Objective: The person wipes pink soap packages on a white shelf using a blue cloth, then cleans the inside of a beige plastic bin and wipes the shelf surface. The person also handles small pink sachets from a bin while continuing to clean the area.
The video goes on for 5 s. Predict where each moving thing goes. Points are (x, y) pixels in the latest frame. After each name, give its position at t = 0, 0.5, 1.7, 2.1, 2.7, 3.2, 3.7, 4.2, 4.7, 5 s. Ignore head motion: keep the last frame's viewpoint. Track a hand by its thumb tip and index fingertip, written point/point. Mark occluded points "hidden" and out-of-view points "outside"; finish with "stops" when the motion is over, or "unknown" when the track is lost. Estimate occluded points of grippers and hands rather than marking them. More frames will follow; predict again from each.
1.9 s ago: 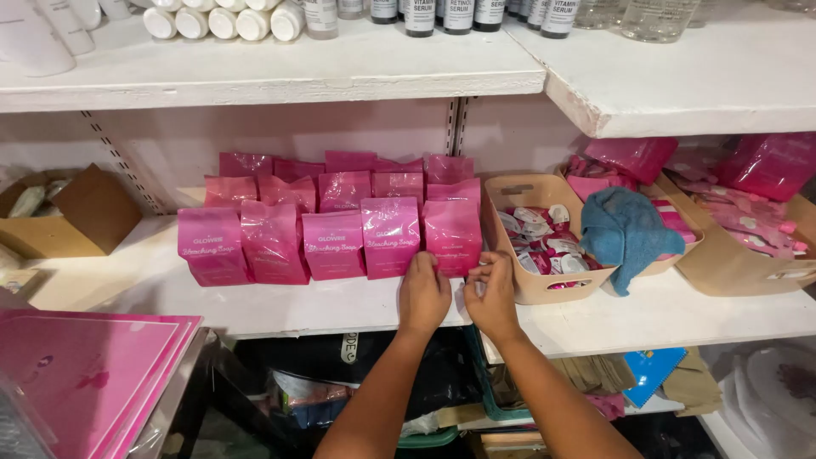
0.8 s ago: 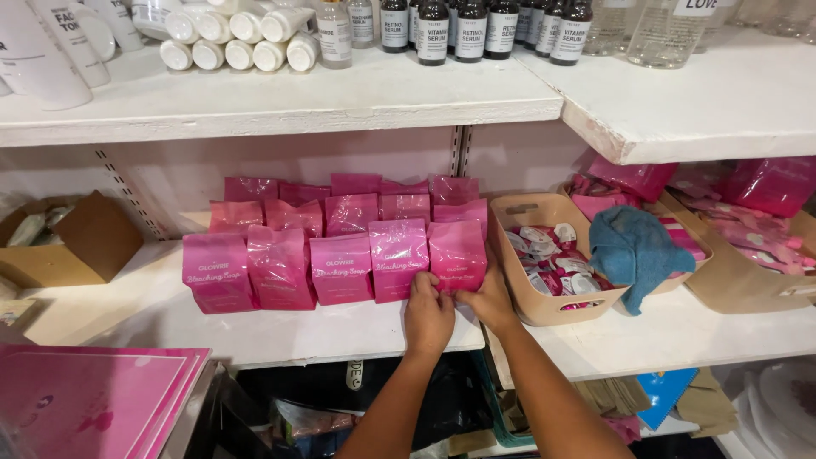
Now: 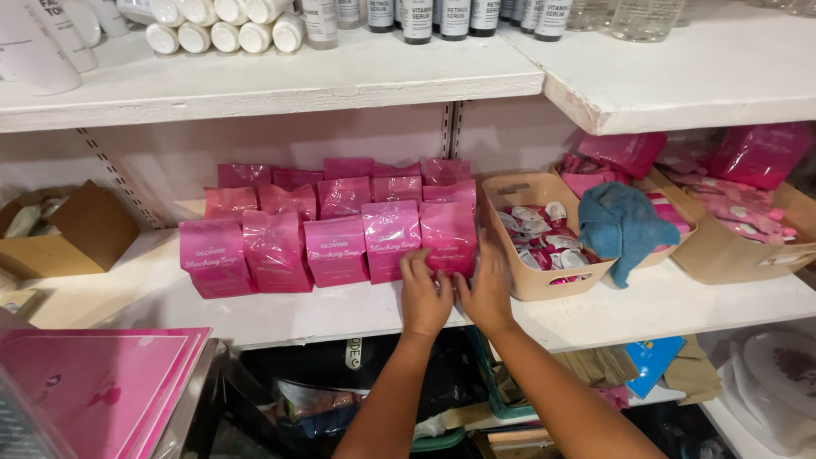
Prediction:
pink soap package: (449, 237) (421, 215) stops
pink soap package: (761, 154) (761, 154) (768, 126) (770, 124) (799, 127) (728, 137) (567, 161) (516, 188) (536, 170) (532, 218)
blue cloth: (621, 227) (621, 227) (621, 227) (621, 227) (621, 227) (621, 227) (621, 227) (577, 184) (506, 203) (560, 179)
left hand: (441, 272)/(427, 251) (536, 246)/(526, 205) (751, 179)/(726, 128) (754, 174)/(718, 126) (778, 180)/(751, 145) (694, 192)/(664, 164) (566, 190)/(522, 171) (520, 195)/(489, 183) (511, 214)/(510, 191) (548, 219)/(510, 187)
right hand: (457, 276)/(483, 231) (551, 272)/(564, 232) (745, 166)/(786, 128) (748, 160)/(790, 127) (776, 157)/outside (704, 175)/(756, 150) (584, 207)/(603, 181) (584, 192)/(606, 169) (492, 244)/(500, 198) (566, 169)/(574, 145)

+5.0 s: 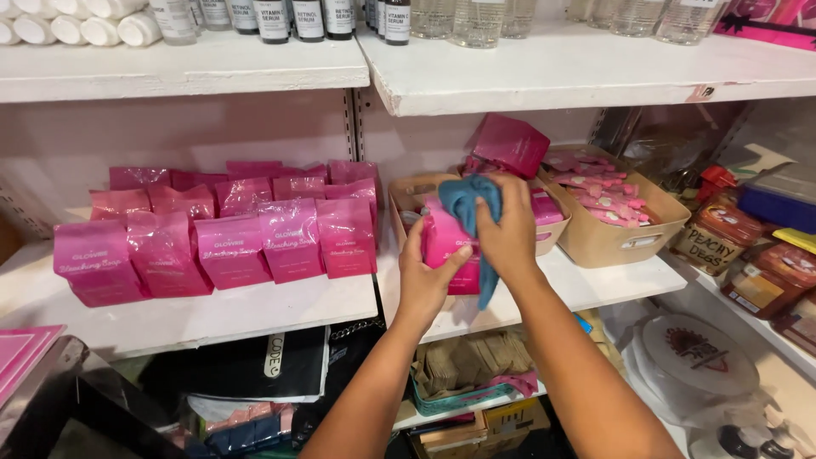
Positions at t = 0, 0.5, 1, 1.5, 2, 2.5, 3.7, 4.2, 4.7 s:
pink soap package: (450, 249) (463, 243) (424, 230) (432, 214) (394, 222) (425, 256) (412, 262) (385, 231) (418, 225)
blue cloth: (472, 210) (515, 254) (475, 260) (415, 267) (418, 260) (465, 211) (448, 228) (433, 243) (464, 235)
left hand: (465, 250)/(430, 217) (462, 253)/(440, 218) (449, 253)/(379, 222) (419, 244)/(410, 213) (388, 238)/(390, 217) (409, 254)/(403, 230) (419, 253)/(417, 240) (367, 215)/(400, 212) (382, 209)/(423, 193)
right hand: (477, 200)/(484, 176) (500, 214)/(481, 214) (470, 249)/(469, 233) (433, 311)/(423, 290) (427, 302)/(417, 283) (469, 197)/(459, 175) (437, 247)/(447, 214) (435, 266)/(452, 260) (453, 261)/(474, 256)

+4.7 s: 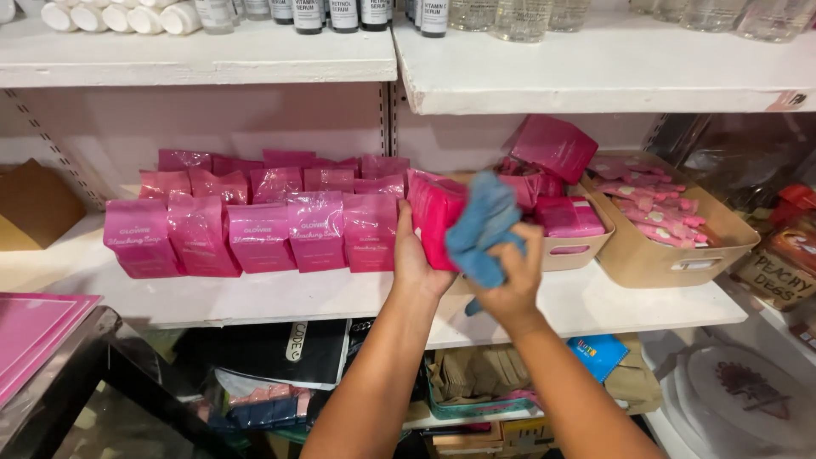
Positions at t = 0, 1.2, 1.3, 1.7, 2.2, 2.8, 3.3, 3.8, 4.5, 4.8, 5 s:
pink soap package: (436, 219) (429, 227) (424, 225) (368, 214) (335, 217) (369, 183) (324, 175) (302, 157) (308, 155) stops
blue cloth: (483, 232) (552, 216) stops
left hand: (402, 201)/(443, 188) (396, 208)/(420, 206) (390, 209)/(416, 206) (340, 196)/(365, 197) (309, 212)/(315, 215) (370, 226)/(339, 189) (330, 207)/(316, 191) (302, 174)/(279, 146) (299, 160)/(293, 146) (310, 171)/(302, 159) (314, 182)/(284, 148)
right hand: (466, 257)/(487, 254) (493, 228)/(494, 224) (470, 237)/(466, 235) (409, 234)/(377, 230) (379, 237)/(361, 224) (390, 221)/(401, 206) (348, 229)/(362, 186) (316, 200)/(341, 163) (322, 191)/(343, 155) (329, 193)/(340, 159) (331, 194)/(342, 158)

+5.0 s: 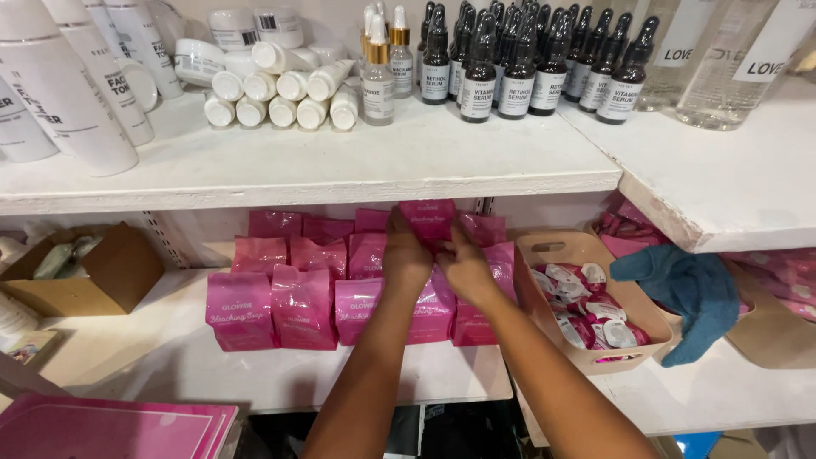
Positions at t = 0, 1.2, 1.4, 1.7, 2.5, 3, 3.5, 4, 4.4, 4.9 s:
pink soap package: (427, 222) (397, 241) (386, 249) (376, 255) (362, 245) stops
blue cloth: (687, 292) (687, 292) (687, 292) (687, 292) (687, 292) (687, 292) (687, 292) (687, 292) (662, 256) (637, 253)
left hand: (425, 244)/(392, 206) (376, 246)/(373, 212) (365, 264)/(359, 234) (358, 274)/(347, 246) (386, 296)/(377, 268) (402, 304)/(391, 274) (479, 319)/(473, 278) (594, 294)/(591, 252) (688, 276)/(671, 229) (657, 253)/(644, 239)
right hand: (441, 257)/(451, 215) (411, 277)/(413, 231) (399, 296)/(405, 248) (389, 308)/(393, 257) (407, 330)/(391, 277) (430, 325)/(429, 270) (498, 325)/(528, 270) (612, 300)/(650, 245) (699, 274)/(737, 223) (674, 279)/(671, 251)

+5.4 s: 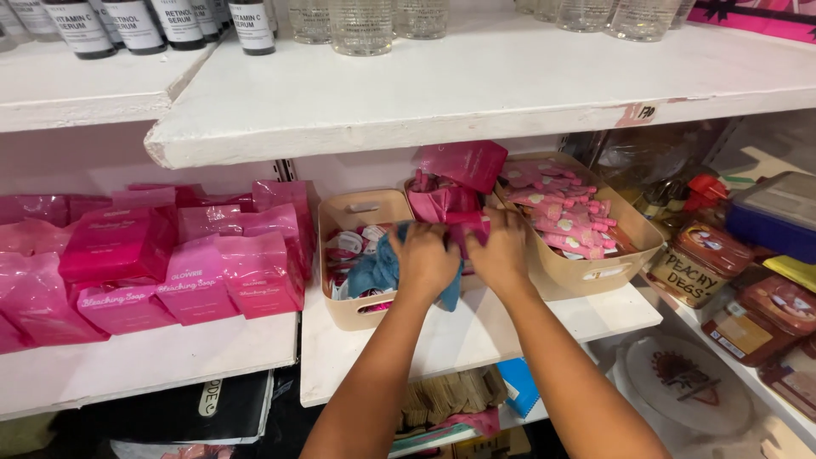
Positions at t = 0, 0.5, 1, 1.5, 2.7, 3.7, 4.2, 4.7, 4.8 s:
pink soap package: (468, 232) (458, 231) (463, 219) (449, 225) (312, 281) (318, 334) (283, 307) (304, 335) (301, 333)
blue cloth: (385, 265) (374, 275) (374, 275) (374, 275) (360, 256) (390, 307) (333, 309) (374, 296) (382, 296)
left hand: (452, 245)/(445, 232) (444, 248)/(434, 225) (448, 229)/(431, 221) (416, 220)/(424, 224) (271, 259)/(294, 260) (287, 288)/(310, 276) (242, 265)/(280, 262) (267, 284)/(308, 281) (266, 281)/(304, 279)
right hand: (474, 232)/(485, 204) (449, 251)/(480, 205) (457, 231)/(478, 193) (449, 228)/(477, 187) (364, 251)/(367, 226) (358, 242)/(348, 242) (304, 279)/(299, 249) (352, 238)/(342, 236) (358, 238)/(342, 239)

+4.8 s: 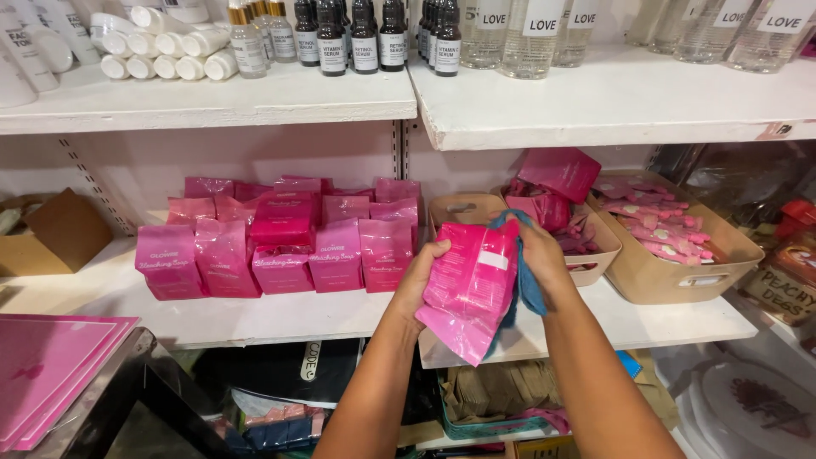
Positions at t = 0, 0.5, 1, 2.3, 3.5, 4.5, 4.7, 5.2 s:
pink soap package: (469, 286) (464, 253) (496, 235) (448, 276) (441, 229) (452, 237) (441, 235) (406, 216)
blue cloth: (523, 268) (512, 316) (526, 263) (515, 234) (476, 257) (518, 270) (517, 261) (517, 261)
left hand: (444, 241)/(462, 246) (425, 224)/(457, 229) (507, 243)/(485, 226) (412, 227)/(456, 227) (408, 228)/(431, 221) (400, 231)/(435, 225) (386, 226)/(412, 213) (385, 243)/(397, 226)
right hand: (513, 216)/(494, 216) (511, 239)/(480, 237) (512, 249)/(529, 226) (519, 214)/(529, 195) (471, 262)/(471, 236) (484, 248)/(494, 214) (465, 259)/(465, 240) (431, 240)/(421, 224)

